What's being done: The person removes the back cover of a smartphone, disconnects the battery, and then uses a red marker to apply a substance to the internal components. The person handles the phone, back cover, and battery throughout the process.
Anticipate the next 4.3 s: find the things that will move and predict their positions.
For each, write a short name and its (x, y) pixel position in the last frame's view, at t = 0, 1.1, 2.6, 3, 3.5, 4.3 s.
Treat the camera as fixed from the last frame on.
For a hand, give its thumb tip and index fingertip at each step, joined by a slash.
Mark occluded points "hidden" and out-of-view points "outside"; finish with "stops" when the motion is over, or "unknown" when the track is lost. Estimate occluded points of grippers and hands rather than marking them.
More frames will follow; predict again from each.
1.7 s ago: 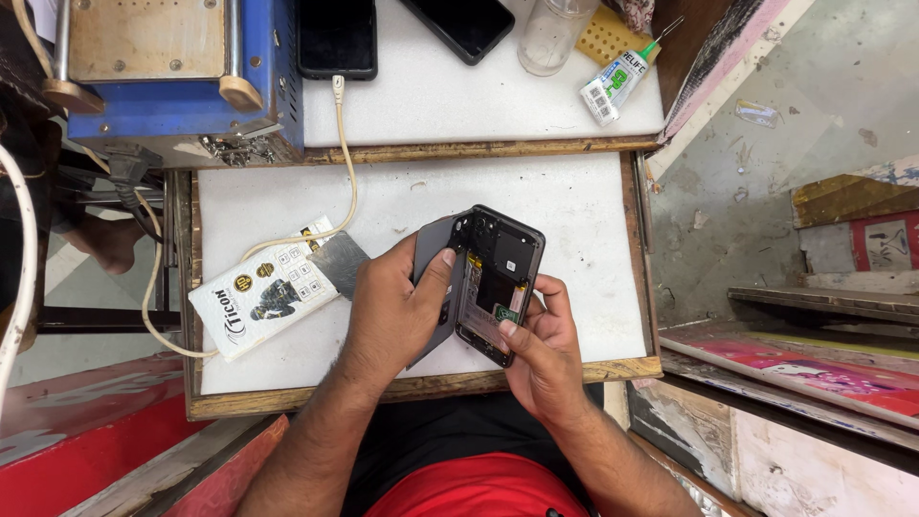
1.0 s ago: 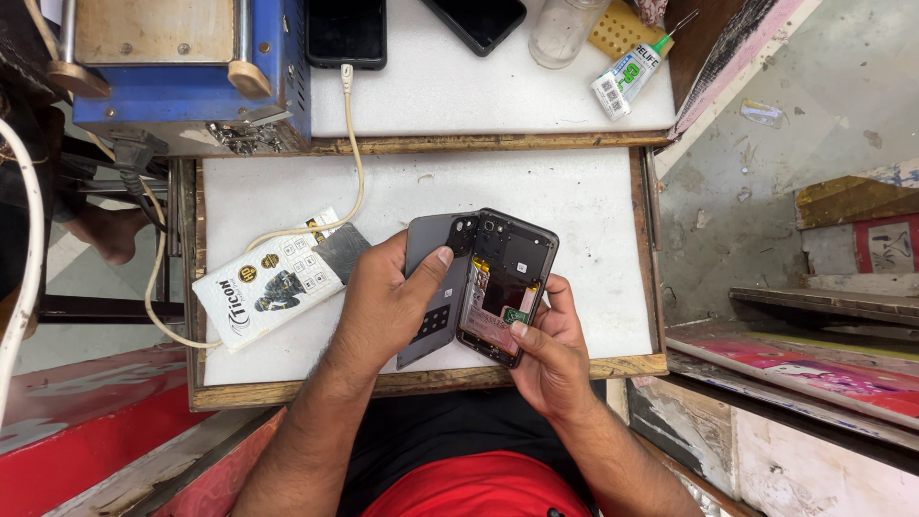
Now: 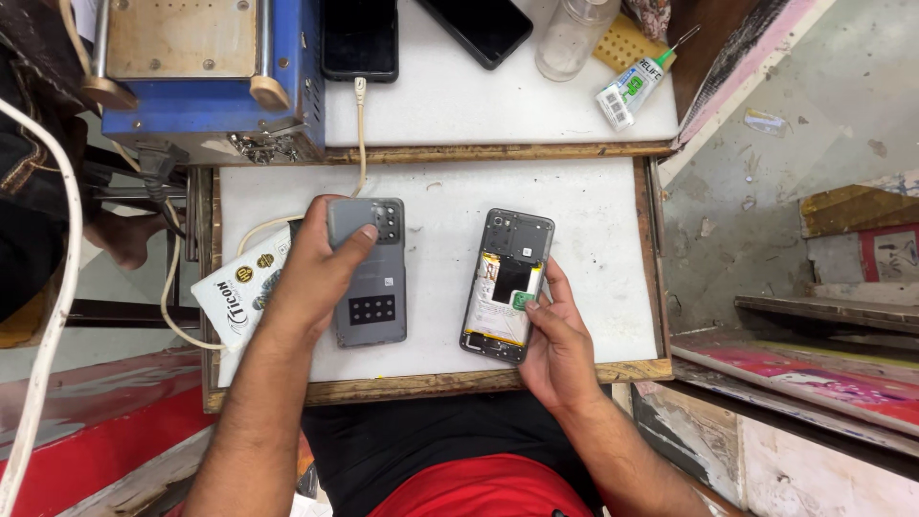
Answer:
opened smartphone body: (507, 284) (473, 245) (463, 276) stops
grey phone back cover: (369, 271) (409, 278) stops
green and white glue tube: (630, 90) (630, 90) (623, 62) (633, 53) (597, 91) (595, 99)
left hand: (377, 232)/(367, 206) (510, 284)/(489, 223) (586, 9)/outside (569, 9)/outside outside outside
right hand: (529, 305)/(538, 253) (538, 292)/(529, 269) (591, 107)/(597, 67) (619, 86)/(624, 41) (617, 127)/(606, 104) (631, 28)/(615, 9)

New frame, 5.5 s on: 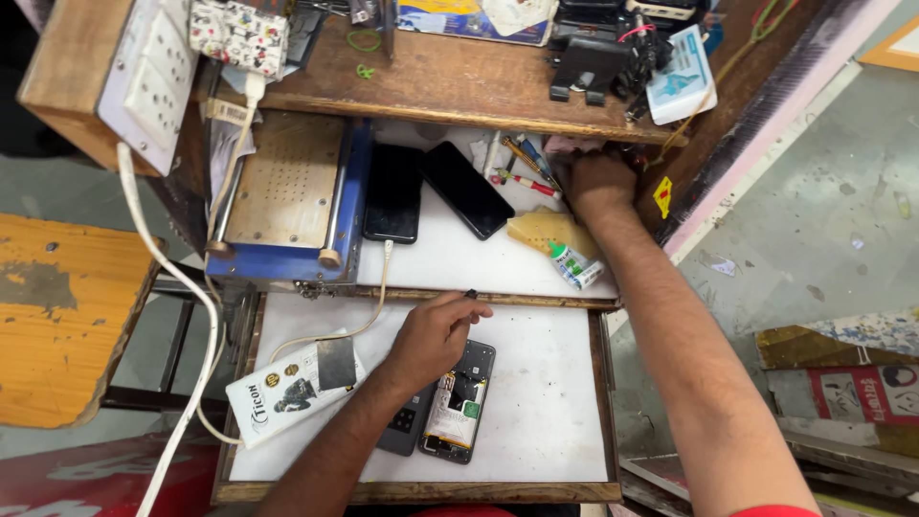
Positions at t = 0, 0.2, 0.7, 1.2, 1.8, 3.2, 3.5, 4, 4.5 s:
yellow perforated sheet: (543, 231) (543, 231) (543, 231) (513, 231) (522, 150) (275, 208) (288, 198) stops
small black part: (470, 296) (450, 305) (422, 334) (355, 375) (371, 412) (383, 459) (391, 457) (445, 439) (447, 395)
left hand: (466, 316)/(487, 311) (445, 330)/(464, 322) (438, 362)/(446, 335) (354, 389)/(348, 389) (370, 426)/(368, 428) (387, 473)/(375, 473) (404, 465)/(391, 458) (449, 451)/(444, 440) (443, 400)/(442, 389)
right hand: (562, 169)/(582, 173) (568, 158)/(584, 171) (520, 271)/(508, 256) (522, 244)/(511, 228) (517, 175)/(520, 162) (311, 181)/(283, 160) (521, 280)/(506, 255) (506, 259)/(504, 238) (464, 386)/(442, 369)

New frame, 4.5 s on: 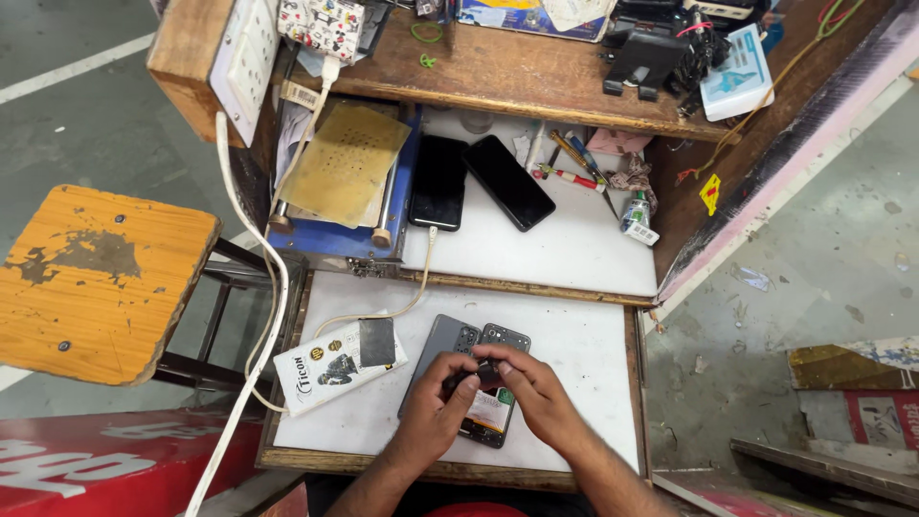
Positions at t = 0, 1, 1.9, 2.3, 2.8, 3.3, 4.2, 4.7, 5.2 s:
small black part: (481, 375) (425, 391) (423, 394) (427, 399) (429, 408) (417, 397) (525, 341) (539, 390) (520, 376)
clear and orange plastic packet: hidden hidden hidden hidden (456, 13) (487, 169) (537, 342) (544, 385) (516, 406)
pink rubber band: hidden hidden hidden hidden (487, 33) (528, 200) (574, 357) hidden hidden
left hand: (477, 379)/(476, 369) (424, 398)/(424, 390) (423, 400)/(424, 395) (426, 405)/(427, 398) (430, 413)/(430, 405) (415, 404)/(415, 392) (521, 348)/(522, 335) (527, 395)/(533, 378) (514, 377)/(518, 369)
right hand: (499, 367)/(478, 350) outside (442, 11)/outside outside (497, 12)/(483, 5) (532, 175)/(528, 175) (587, 351)/(582, 344) (552, 380)/(523, 370) (537, 385)/(536, 369)

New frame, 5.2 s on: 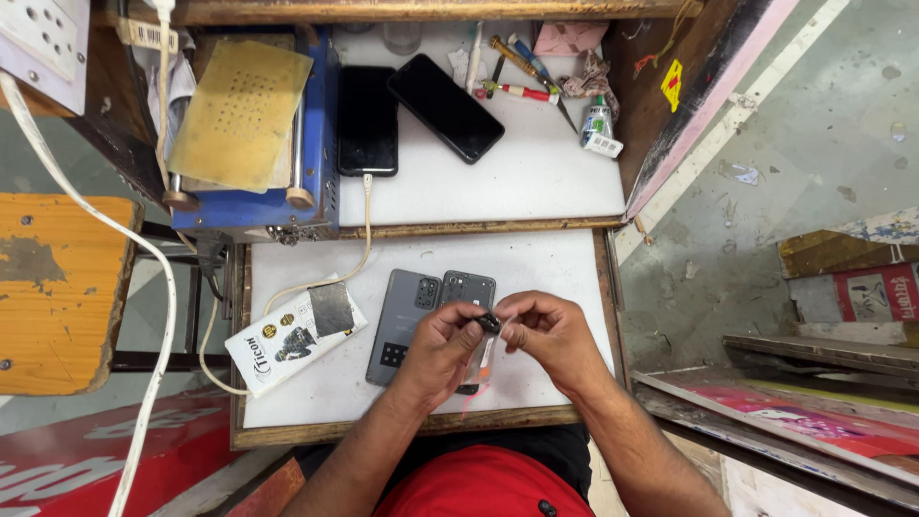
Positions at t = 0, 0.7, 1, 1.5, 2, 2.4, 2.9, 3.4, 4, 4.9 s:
small black part: (485, 323) (478, 301) (491, 308) (530, 321) (487, 263) (578, 288) (565, 293) (548, 305) (539, 306) hidden
clear and orange plastic packet: (484, 355) (497, 333) (507, 345) (529, 332) (550, 303) (574, 301) (571, 307) (551, 321) (545, 323) (551, 311)
left hand: (478, 326)/(483, 316) (477, 309)/(479, 298) (490, 317)/(494, 309) (513, 328)/(519, 309) (480, 278)/(478, 267) (567, 295)/(564, 284) (548, 301)/(547, 291) (518, 311)/(526, 291) (520, 309)/(532, 293) (533, 321)/(528, 308)
right hand: (503, 331)/(501, 314) (532, 330)/(524, 296) (519, 331)/(517, 312) (537, 300)/(545, 307) (570, 277)/(572, 283) (590, 283)/(588, 297) (592, 278)/(570, 284) (566, 284)/(541, 290) (555, 284)/(533, 291) (576, 282)/(549, 282)

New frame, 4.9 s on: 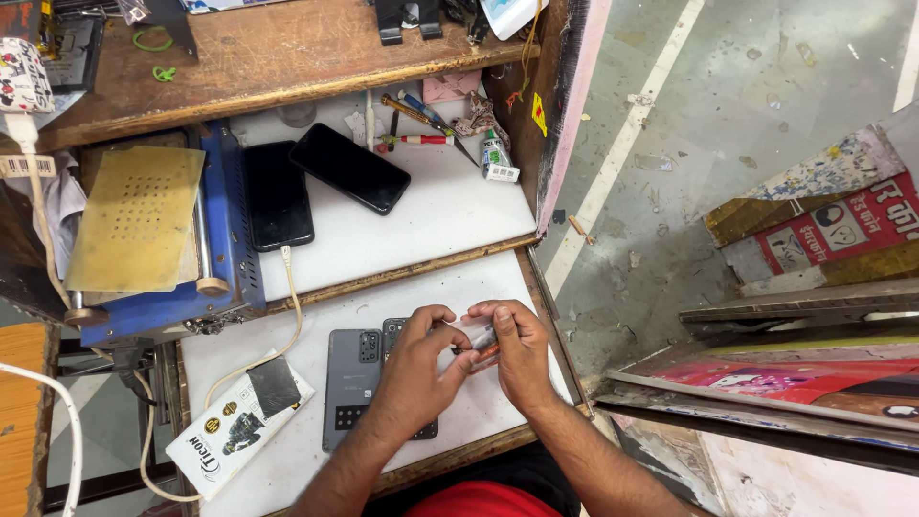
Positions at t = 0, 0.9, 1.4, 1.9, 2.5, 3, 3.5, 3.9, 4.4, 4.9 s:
clear and orange plastic packet: (480, 345) (468, 337) (450, 324) outside outside stops
pink rubber band: hidden hidden hidden (446, 324) (446, 324) (445, 321) (474, 247) stops
dark grey square sheet: (273, 386) (273, 386) (273, 386) (273, 386) (273, 386) (273, 386) (273, 386) (267, 391) (268, 394) (442, 238)
left hand: (471, 356)/(462, 345) (442, 339)/(449, 314) (415, 327)/(424, 313) (172, 10)/(145, 21) (176, 97)/(166, 84) (316, 423)/(312, 410) (253, 426)/(243, 414) (279, 401)/(243, 382) (251, 396)/(256, 368) (423, 231)/(422, 208)
right hand: (501, 309)/(479, 313) (490, 331)/(486, 315) (486, 322)/(478, 310) (498, 312)/(489, 301) (510, 319)/(493, 308) (459, 327)/(461, 322) (494, 241)/(490, 218) (494, 307)/(477, 295) stops

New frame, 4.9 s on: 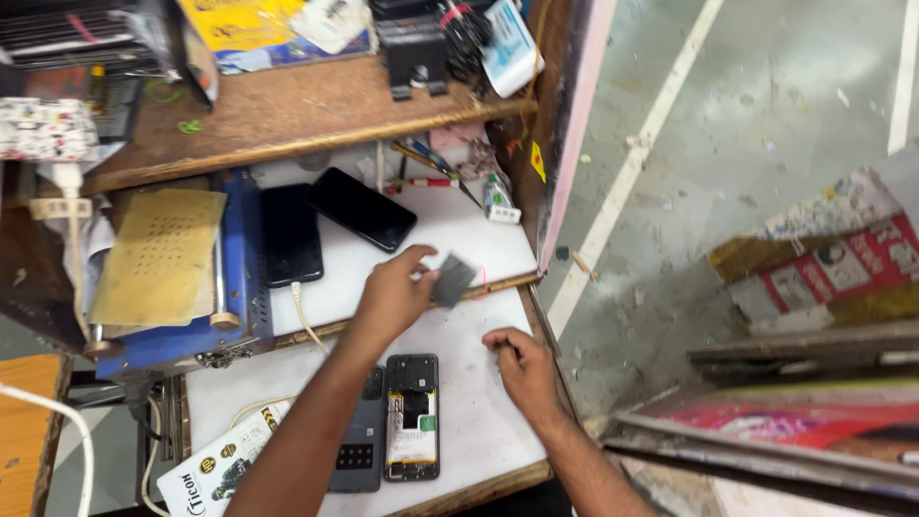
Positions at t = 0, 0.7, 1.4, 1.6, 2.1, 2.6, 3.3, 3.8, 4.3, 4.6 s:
opened smartphone body: (412, 416) (412, 416) (412, 416) (412, 416) (412, 416) (412, 416) (412, 416) (436, 418) stops
grey phone back cover: (360, 435) (360, 435) (360, 435) (360, 435) (360, 435) (360, 435) (369, 412) stops
dark grey square sheet: (452, 280) (468, 269) stops
red and white marker-like tool: (431, 182) (427, 162) (436, 154) (438, 202) (304, 465) (348, 475) (373, 464) (419, 477) (349, 421) (307, 395)
left hand: (434, 274)/(433, 252) (421, 184)/(415, 166) (442, 180)/(437, 170) (436, 223)/(428, 212) (337, 452)/(290, 445) (344, 511)/(339, 450) (394, 502)/(368, 439) (422, 491)/(412, 445) (360, 439)/(350, 402) (315, 407)/(303, 387)
right hand: (505, 348)/(487, 341) (497, 348)/(490, 342) (493, 346)/(486, 339) (496, 342)/(488, 336) (485, 388)/(462, 385) (458, 398)/(440, 379) (475, 384)/(447, 353) (472, 382)/(456, 361) (493, 357)/(482, 343) (492, 355)/(483, 347)

